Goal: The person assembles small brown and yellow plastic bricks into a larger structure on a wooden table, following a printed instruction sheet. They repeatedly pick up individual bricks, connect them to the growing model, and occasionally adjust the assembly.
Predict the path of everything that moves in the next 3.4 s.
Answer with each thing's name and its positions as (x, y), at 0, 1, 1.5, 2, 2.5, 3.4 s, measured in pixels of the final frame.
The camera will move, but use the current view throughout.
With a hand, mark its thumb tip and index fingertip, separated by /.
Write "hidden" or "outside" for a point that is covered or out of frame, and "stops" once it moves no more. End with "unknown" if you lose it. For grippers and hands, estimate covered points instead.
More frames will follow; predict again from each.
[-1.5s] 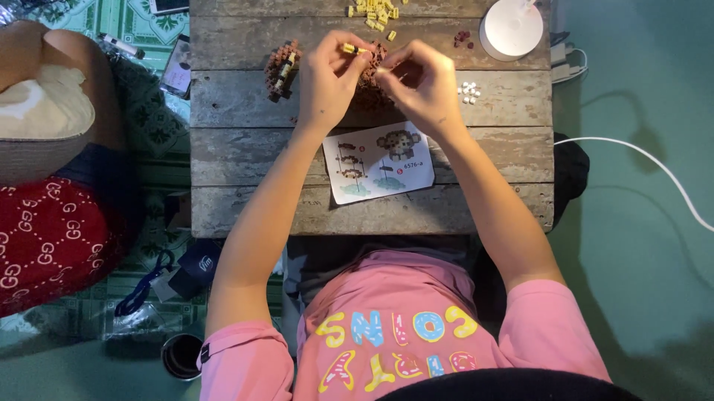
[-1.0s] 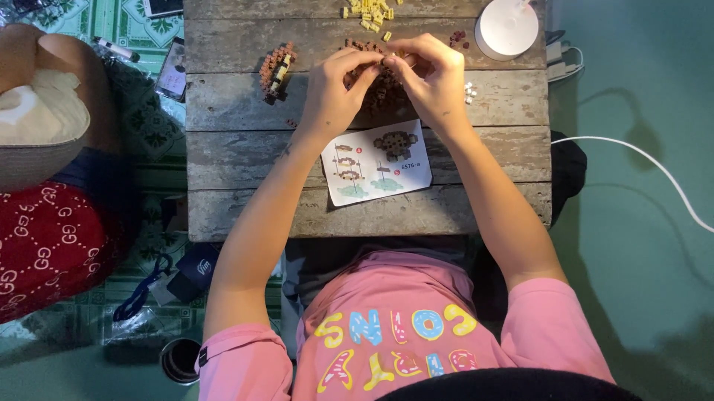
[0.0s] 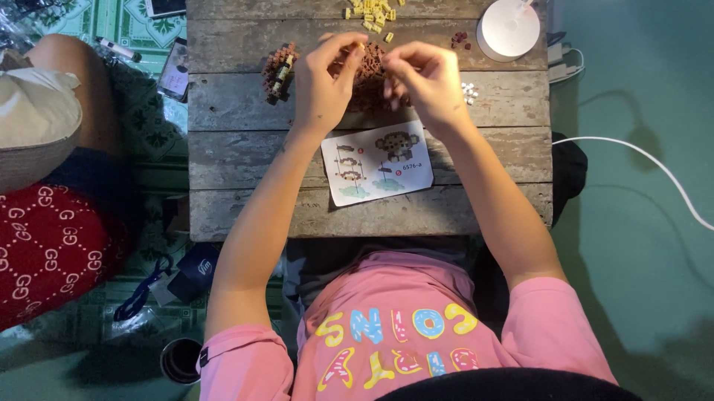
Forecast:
small yellow brick piece: hidden hidden hidden (319, 27) (360, 39) (360, 38)
left hand: (360, 52)/(363, 38) (381, 68)/(379, 61) (308, 22)/(303, 20) (318, 27)/(316, 9) (356, 44)/(355, 17) (358, 38)/(358, 29)
right hand: (388, 63)/(383, 66) (413, 43)/(415, 37) (392, 26)/(390, 20) (378, 17)/(380, 3) (369, 40)/(372, 31) (383, 27)/(390, 19)

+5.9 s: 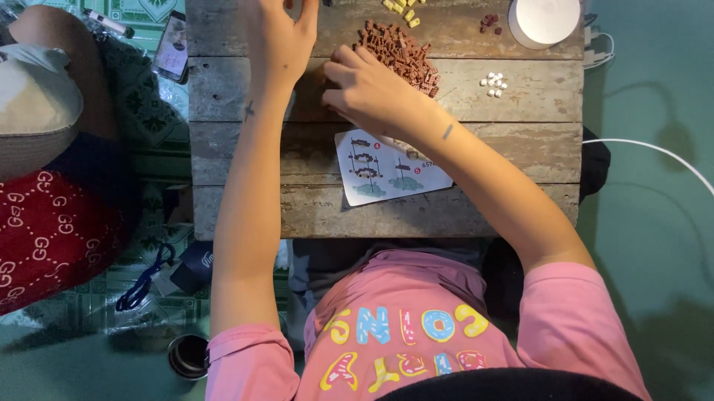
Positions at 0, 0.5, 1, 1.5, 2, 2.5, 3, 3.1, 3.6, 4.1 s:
curved brown brick strip: hidden (381, 49) (389, 41) (371, 32) (343, 12) (360, 24) (342, 10) (347, 15) (345, 22) (364, 28)
right hand: (335, 110)/(329, 100) (383, 70)/(381, 61) (404, 52)/(406, 30) (411, 39)/(412, 34) (390, 66)/(388, 58) (396, 45)/(400, 40) (385, 60)/(384, 48) (391, 50)/(395, 35) (384, 61)/(385, 56) (396, 43)/(400, 38)

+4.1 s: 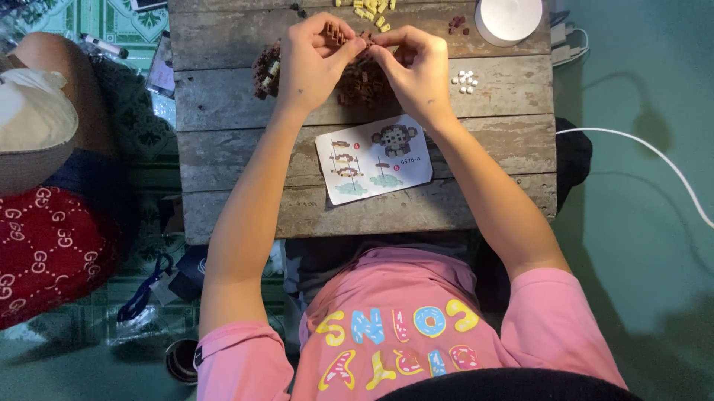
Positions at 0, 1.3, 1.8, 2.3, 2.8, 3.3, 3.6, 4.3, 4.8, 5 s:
curved brown brick strip: (340, 36) (351, 44) (321, 35) (351, 40) (323, 30) (356, 43) (358, 44) (366, 42) (336, 48) (327, 40)
left hand: (359, 40)/(352, 37) (368, 48)/(358, 44) (345, 26)/(340, 28) (359, 39)/(360, 35) (343, 27)/(344, 26) (361, 41)/(364, 31) (366, 40)/(363, 34) (351, 30)/(356, 18) (355, 36)/(355, 28) (353, 34)/(351, 24)
right hand: (373, 48)/(377, 43) (376, 52)/(386, 53) (363, 85)/(364, 78) (371, 52)/(379, 44) (362, 81)/(362, 72) (375, 47)/(378, 44) (377, 53)/(380, 53) (374, 56)/(373, 36) (356, 78)/(360, 68) (357, 74)/(368, 60)

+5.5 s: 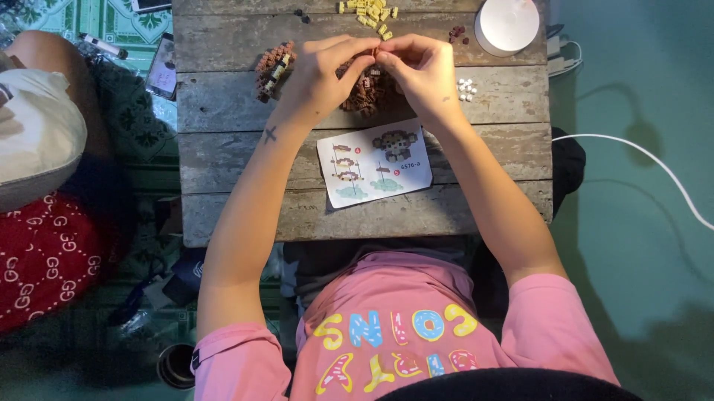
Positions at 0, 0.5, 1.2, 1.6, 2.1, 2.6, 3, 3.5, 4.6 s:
brown brick model section with colored stripe: (273, 70) (273, 70) (282, 59) (339, 69) (334, 46) (349, 16) (350, 17) (365, 34) (366, 29)
curved brown brick strip: (366, 56) (364, 56) (386, 71) (383, 59) (369, 51) (372, 46) (371, 54) (382, 54) (379, 60)
left hand: (373, 57)/(377, 39) (351, 61)/(364, 46) (293, 70)/(279, 47) (344, 72)/(346, 51) (348, 51)/(341, 23) (355, 36)/(350, 4) (356, 45)/(355, 5) (365, 59)/(365, 7) (368, 58)/(366, 3)
right hand: (380, 55)/(379, 52) (376, 63)/(376, 57) (370, 63)/(369, 57) (367, 65)/(369, 36) (376, 55)/(376, 46) (372, 57)/(381, 45) (371, 69)/(366, 42) (390, 47)/(388, 26) (373, 73)/(373, 51)

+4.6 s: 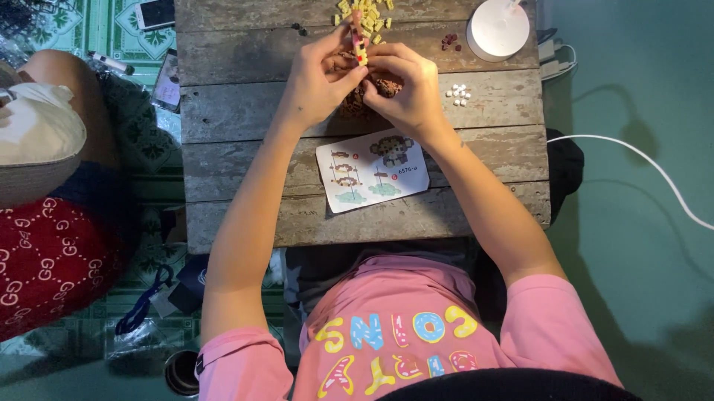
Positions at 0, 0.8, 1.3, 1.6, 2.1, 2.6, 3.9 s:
brown brick model section with colored stripe: (358, 40) (360, 46) (347, 49) (279, 32) (273, 49) (267, 66) (267, 66)
curved brown brick strip: (374, 69) (376, 74) (377, 47) (366, 29) (363, 24) (357, 69) (354, 70)
left hand: (363, 67)/(359, 15) (365, 75)/(361, 22) (351, 71)/(356, 24) (294, 42)/(294, 20) (313, 43)/(311, 23) (366, 71)/(369, 67) (351, 57)/(348, 66)
right hand: (368, 81)/(367, 60) (370, 84)/(375, 67) (393, 59)/(392, 50) (385, 51)/(379, 44) (381, 56)/(383, 51) (379, 58)/(377, 45) (365, 74)/(369, 63)

